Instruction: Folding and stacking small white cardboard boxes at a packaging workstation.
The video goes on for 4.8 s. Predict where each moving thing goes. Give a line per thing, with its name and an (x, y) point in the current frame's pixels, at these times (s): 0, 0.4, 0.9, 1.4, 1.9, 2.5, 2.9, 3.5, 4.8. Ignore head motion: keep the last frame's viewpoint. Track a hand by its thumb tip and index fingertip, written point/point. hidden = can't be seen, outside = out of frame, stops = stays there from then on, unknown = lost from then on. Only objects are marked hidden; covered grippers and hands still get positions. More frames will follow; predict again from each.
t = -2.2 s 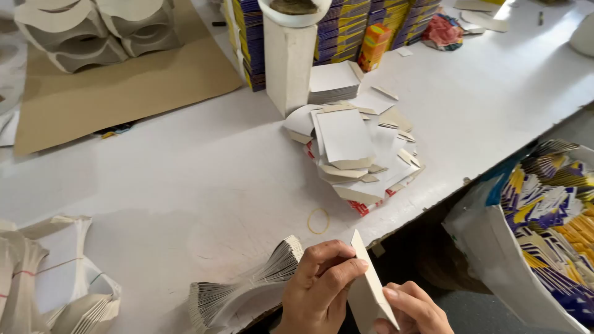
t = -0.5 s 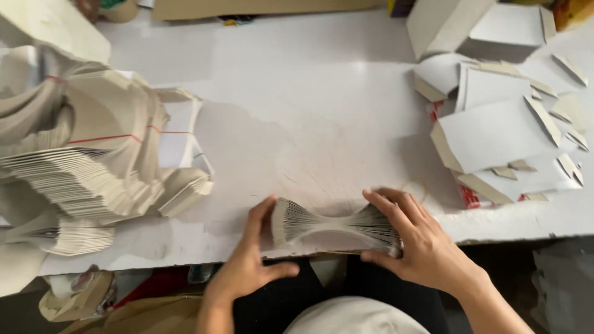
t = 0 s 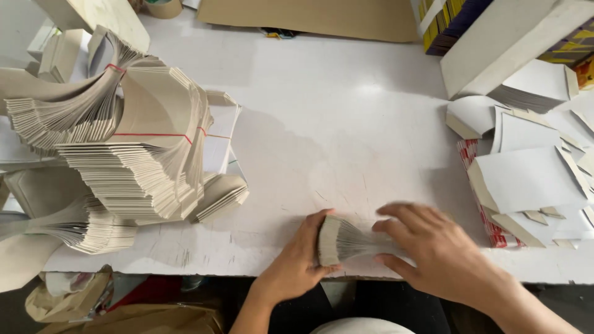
fanned stack of folded cards: (362, 241) (384, 53) (366, 19) (388, 18) (388, 18) (388, 18) (388, 18) (369, 18) (371, 31)
left hand: (346, 271)/(328, 208) (316, 256)/(304, 233) (308, 246)/(301, 232) (322, 242)/(314, 222) (320, 238)/(314, 225) (331, 110)/(326, 104) (322, 74)/(320, 75) stops
right hand: (382, 259)/(380, 231) (386, 50)/(396, 37) (356, 5)/outside (336, 123)/(335, 109) (316, 200)/(317, 172) (360, 98)/(367, 91) (371, 73)/(388, 58) (360, 42)/(409, 20) (343, 108)/(385, 80)

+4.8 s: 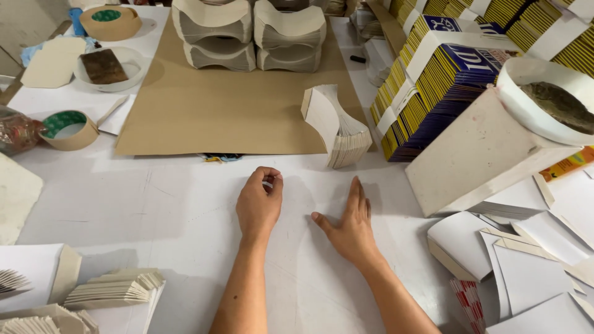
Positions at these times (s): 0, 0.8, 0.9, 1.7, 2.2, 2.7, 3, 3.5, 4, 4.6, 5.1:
right hand: (313, 216)/(359, 179) (332, 192)/(359, 155) (331, 192)/(358, 155) (320, 196)/(334, 208) (319, 199)/(344, 213) stops

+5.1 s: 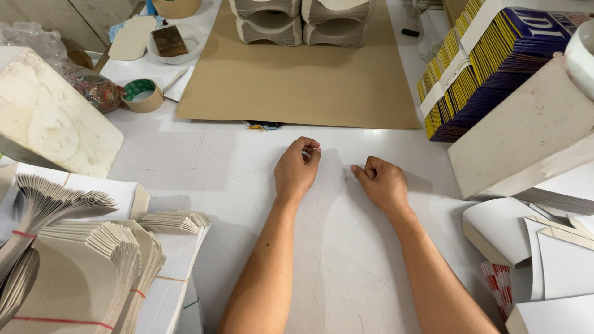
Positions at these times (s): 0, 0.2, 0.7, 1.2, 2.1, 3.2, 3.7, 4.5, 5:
white card with folded flaps: (555, 317) (555, 317) (555, 317) (555, 317) (555, 317) (520, 298) outside outside outside
left hand: (318, 151)/(317, 149) (317, 151)/(316, 149) (318, 150)/(317, 148) (353, 264)/(345, 234) outside outside outside outside outside
right hand: (354, 169)/(377, 183) (353, 169)/(376, 183) (354, 168)/(378, 181) (341, 162)/(351, 149) outside/(358, 328) outside outside/(416, 311) outside/(362, 317) outside

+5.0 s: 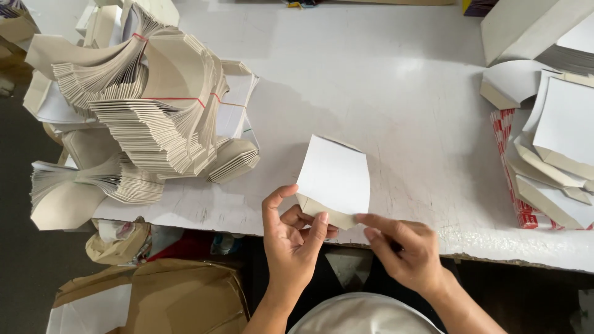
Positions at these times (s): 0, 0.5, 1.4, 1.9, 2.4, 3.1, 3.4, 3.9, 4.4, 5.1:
white card with folded flaps: (334, 181) (336, 178) (336, 173) (342, 183) (505, 185) outside outside outside outside outside
white card with folded flaps: (568, 125) (568, 125) (568, 125) (568, 125) (568, 125) (568, 125) (585, 105) outside outside outside
left hand: (326, 215)/(299, 183) (327, 216)/(300, 185) (327, 219)/(298, 185) (334, 222)/(308, 188) (341, 213)/(338, 203) (450, 186)/(453, 177) (580, 159)/(587, 129) (580, 94)/(563, 101) outside/(570, 114) (593, 200)/(570, 179)
right hand: (372, 223)/(365, 211) (370, 225)/(366, 220) (362, 223)/(366, 213) (361, 226)/(359, 216) outside outside outside outside outside (576, 197)/outside

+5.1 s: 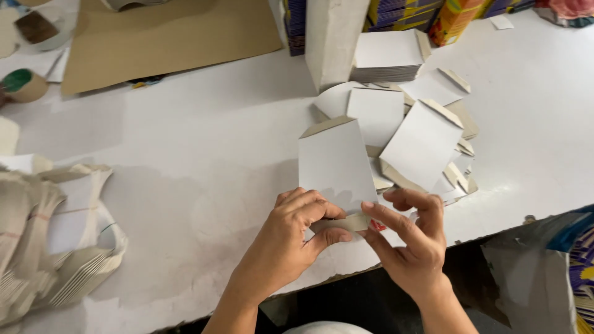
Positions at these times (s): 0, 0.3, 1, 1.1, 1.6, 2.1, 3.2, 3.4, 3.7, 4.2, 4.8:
white card with folded flaps: (336, 173) (290, 218) (271, 227) (268, 228) (250, 237) stops
thick bundle of curved box blanks: (17, 232) (17, 232) (17, 232) (17, 232) (17, 232) outside (243, 245) (245, 245) (246, 252) (247, 282) (248, 250)
red rubber band: outside outside hidden hidden hidden hidden (185, 290) (196, 279) (207, 283) (247, 259) (261, 244)
left hand: (351, 238)/(339, 219) (303, 283)/(289, 263) outside outside outside outside (222, 317)/(167, 288) (228, 313)/(172, 297) (221, 330)/(162, 307) outside/(157, 301) (197, 319)/(159, 262)
right hand: (361, 226)/(372, 203) (319, 259)/(325, 244) (371, 186)/(363, 178) (363, 188)/(356, 179) (257, 260)/(255, 248) (232, 278)/(230, 267) (221, 283)/(226, 266) (238, 274)/(240, 266) (244, 268)/(245, 264) (285, 233)/(285, 230) (285, 227)/(287, 199)

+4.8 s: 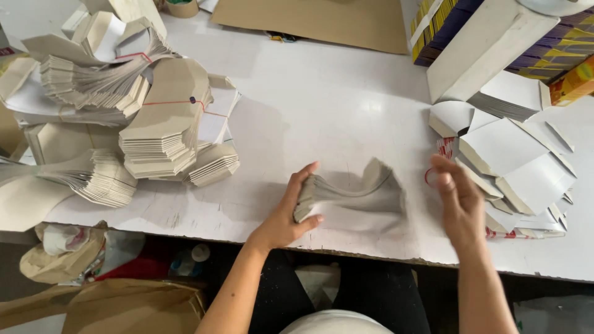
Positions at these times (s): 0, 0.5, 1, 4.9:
left hand: (324, 224)/(314, 165) (334, 232)/(295, 158) (328, 229)/(288, 158) (332, 220)/(314, 158)
right hand: (438, 178)/(431, 161) (444, 187)/(395, 157) (425, 164)/(378, 139) unknown

